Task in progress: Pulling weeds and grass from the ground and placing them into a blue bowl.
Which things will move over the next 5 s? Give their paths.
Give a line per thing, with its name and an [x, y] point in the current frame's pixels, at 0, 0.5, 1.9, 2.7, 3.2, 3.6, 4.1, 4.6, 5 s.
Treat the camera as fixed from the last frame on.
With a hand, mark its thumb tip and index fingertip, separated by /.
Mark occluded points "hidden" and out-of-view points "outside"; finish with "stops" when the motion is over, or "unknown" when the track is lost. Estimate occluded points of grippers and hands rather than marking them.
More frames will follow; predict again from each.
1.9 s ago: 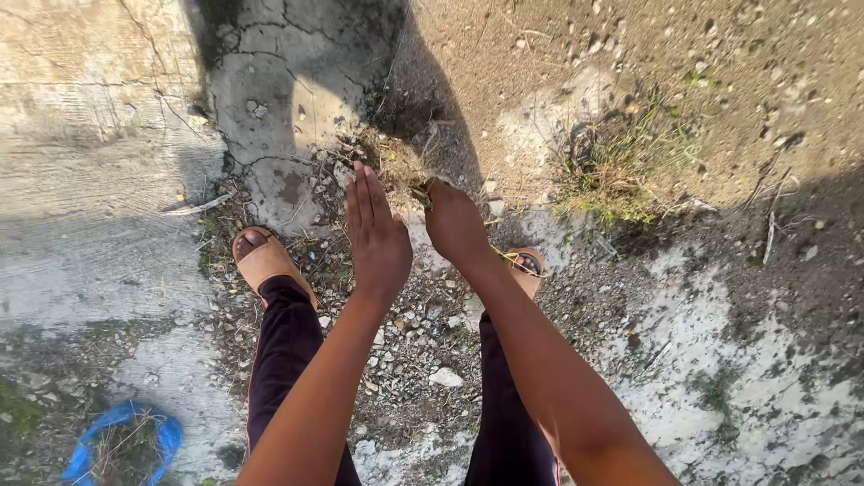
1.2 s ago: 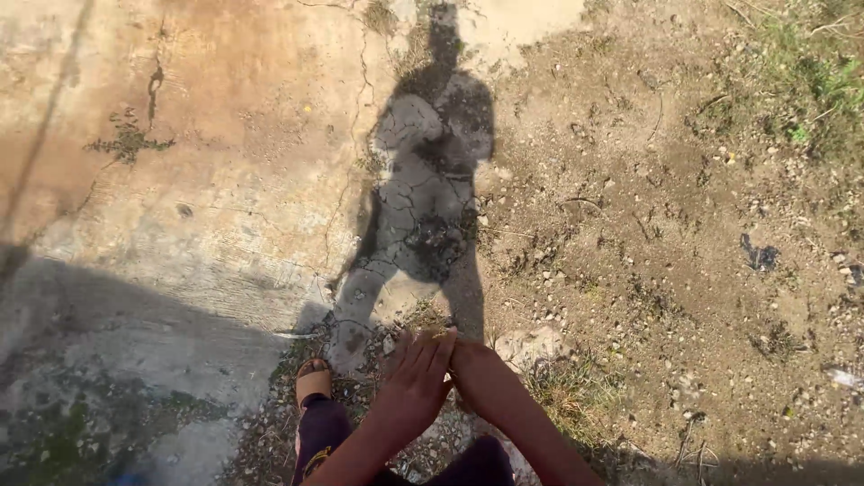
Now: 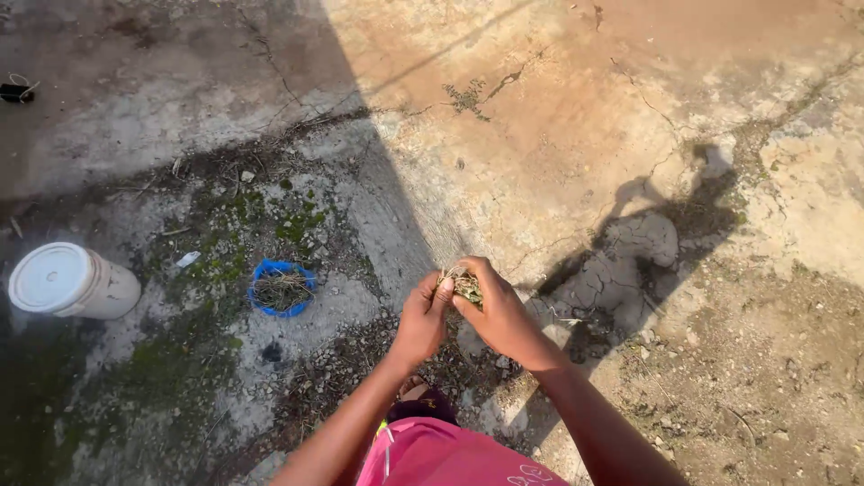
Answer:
bunch of dry grass and weeds: [464, 286] [368, 220] [224, 73] [185, 93] [178, 124] [163, 151] [177, 158] [255, 271] [276, 284]
left hand: [453, 281]/[454, 295] [349, 221]/[367, 229] [242, 69]/[244, 75] [171, 64]/[166, 60] [168, 105]/[158, 112] [146, 131]/[141, 155] [170, 149]/[174, 166] [257, 245]/[256, 250] [282, 282]/[278, 294]
right hand: [456, 298]/[465, 258] [359, 220]/[361, 216] [218, 52]/[206, 57] [188, 60]/[179, 76] [178, 83]/[168, 96] [149, 117]/[141, 127] [160, 144]/[161, 158] [240, 237]/[236, 253] [270, 278]/[269, 291]

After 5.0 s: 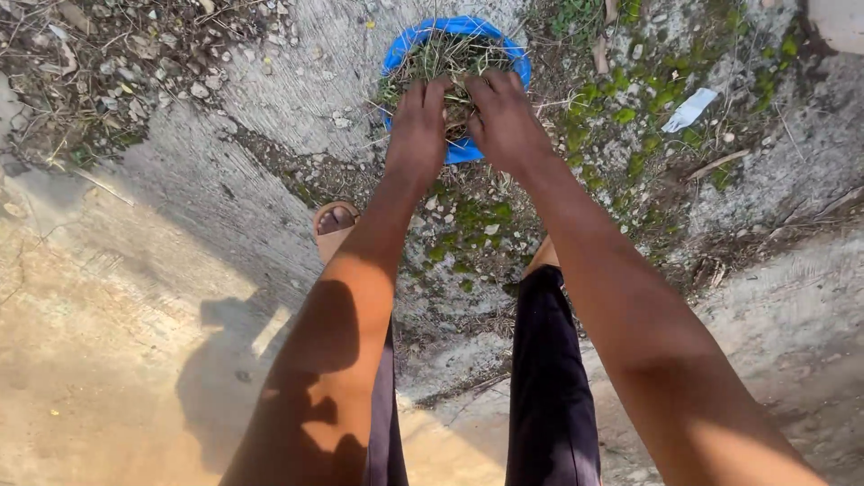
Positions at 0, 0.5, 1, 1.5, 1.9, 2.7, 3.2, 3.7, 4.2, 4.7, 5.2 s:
left hand: [442, 113]/[443, 74] [442, 140]/[443, 89] [443, 137]/[443, 87] [525, 210]/[514, 132] [743, 224]/[728, 128] outside outside outside outside outside outside
right hand: [475, 119]/[468, 77] [453, 124]/[460, 87] [454, 143]/[460, 90] [558, 206]/[598, 137] [793, 160]/outside outside outside outside outside outside outside

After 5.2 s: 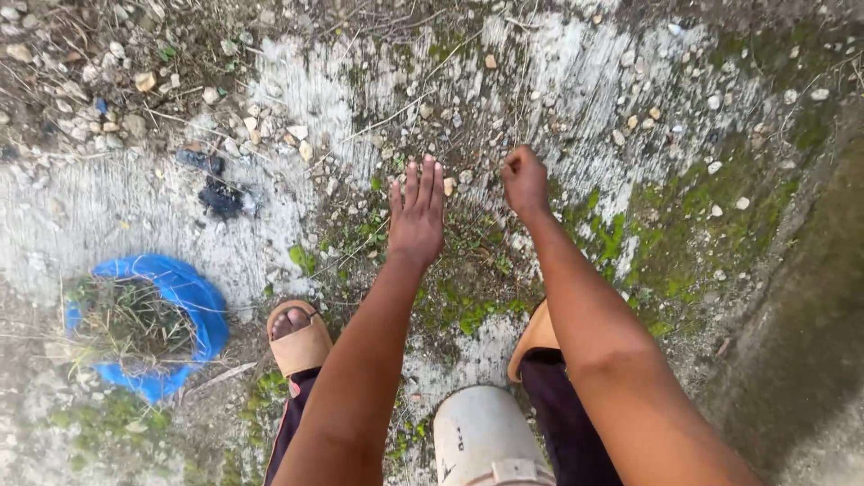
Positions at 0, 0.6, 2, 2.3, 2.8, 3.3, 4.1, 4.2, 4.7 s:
left hand: [433, 204]/[436, 163] [465, 190]/[478, 146] [426, 154]/[427, 109] [392, 177]/[391, 135] [387, 179]/[385, 137] [371, 184]/[377, 136] [338, 191]/[341, 141] [343, 197]/[353, 142] [375, 193]/[363, 143]
right hand: [504, 167]/[509, 163] [511, 169]/[509, 171] [491, 107]/[495, 112] [438, 156]/[443, 153] [418, 190]/[419, 181] [418, 156]/[412, 155] [420, 159]/[412, 159] [423, 162]/[417, 163] [408, 210]/[408, 195]

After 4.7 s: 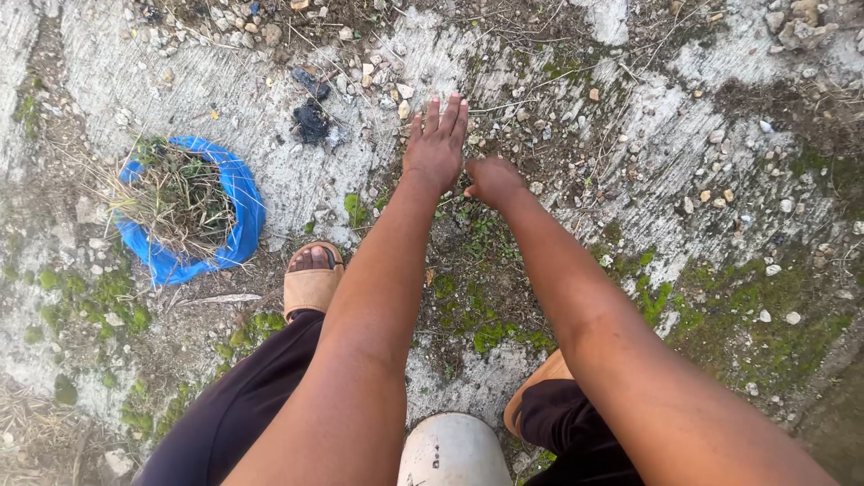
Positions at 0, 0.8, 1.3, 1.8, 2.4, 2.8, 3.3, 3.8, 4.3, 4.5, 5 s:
small tuft of green weeds: hidden hidden [575, 110] [328, 142] [114, 190] outside [30, 229] hidden hidden hidden hidden
left hand: [455, 150]/[464, 101] [475, 124]/[485, 76] [497, 155]/[502, 37] [308, 218]/[208, 66] outside outside outside outside outside [140, 95]/outside [537, 196]/[587, 106]
right hand: [471, 190]/[475, 177] [489, 150]/[483, 148] [548, 134]/[565, 117] [315, 155]/[328, 138] [95, 199]/[101, 186] outside [37, 240]/[24, 227] [44, 229]/[50, 219] [97, 213]/[98, 187] [181, 191]/[184, 155] [560, 274]/[569, 204]

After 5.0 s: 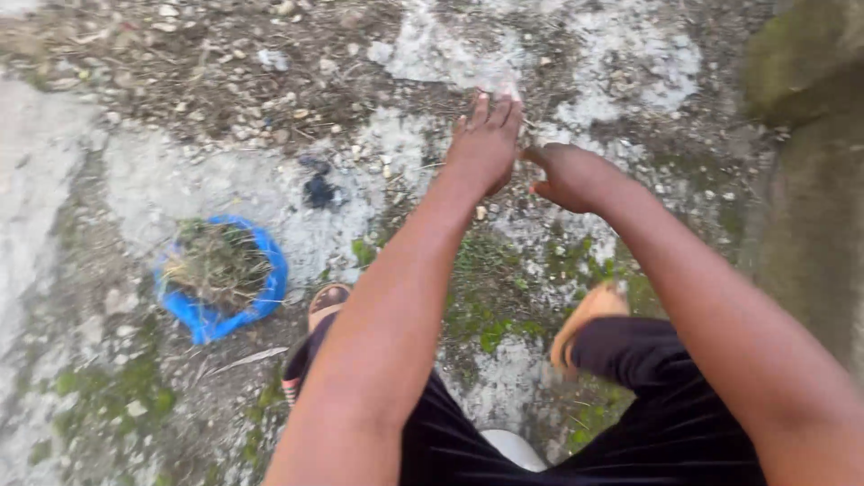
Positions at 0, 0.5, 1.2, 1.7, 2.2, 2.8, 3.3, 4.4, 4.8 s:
left hand: [508, 144]/[519, 94] [571, 167]/[592, 129] [540, 196]/[567, 154] [527, 183]/[549, 141] [531, 179]/[556, 138] [518, 174]/[539, 130] [488, 174]/[503, 129] [498, 171]/[525, 134] [506, 172]/[529, 134]
right hand: [533, 183]/[525, 148] [593, 189]/[591, 158] [576, 209]/[571, 174] [517, 230]/[514, 212] [500, 225]/[507, 220] [491, 224]/[494, 225] [487, 233]/[487, 228] [522, 225]/[521, 221] [504, 237]/[506, 236]

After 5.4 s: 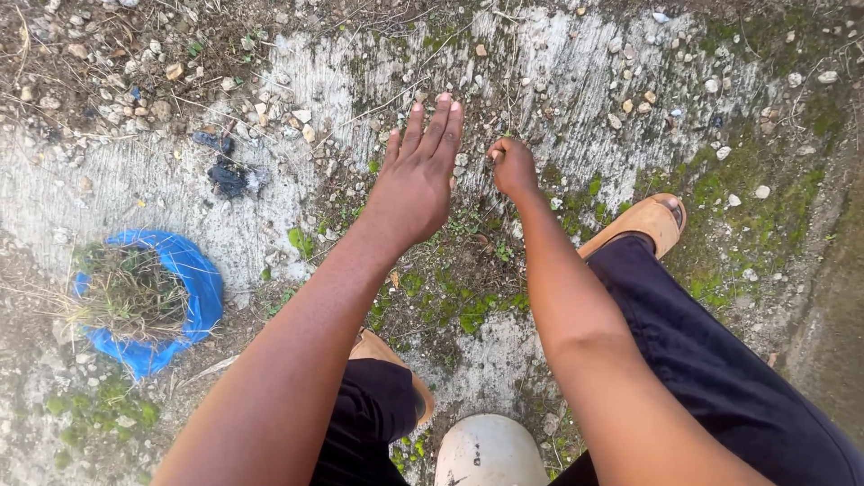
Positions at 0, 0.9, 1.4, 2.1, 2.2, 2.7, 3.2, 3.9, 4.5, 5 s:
left hand: [429, 173]/[455, 105] [457, 154]/[477, 88] [415, 156]/[440, 79] [390, 161]/[386, 82] [388, 157]/[392, 81] [393, 153]/[399, 76] [407, 163]/[402, 87] [408, 153]/[416, 75] [407, 153]/[416, 83] [406, 159]/[408, 81]
right hand: [494, 152]/[492, 154] [511, 137]/[510, 139] [473, 150]/[476, 147] [406, 178]/[413, 177] [405, 182]/[412, 181] [408, 191]/[415, 180] [412, 177]/[423, 161] [423, 183]/[426, 174] [421, 204]/[427, 198] [424, 174]/[432, 170]

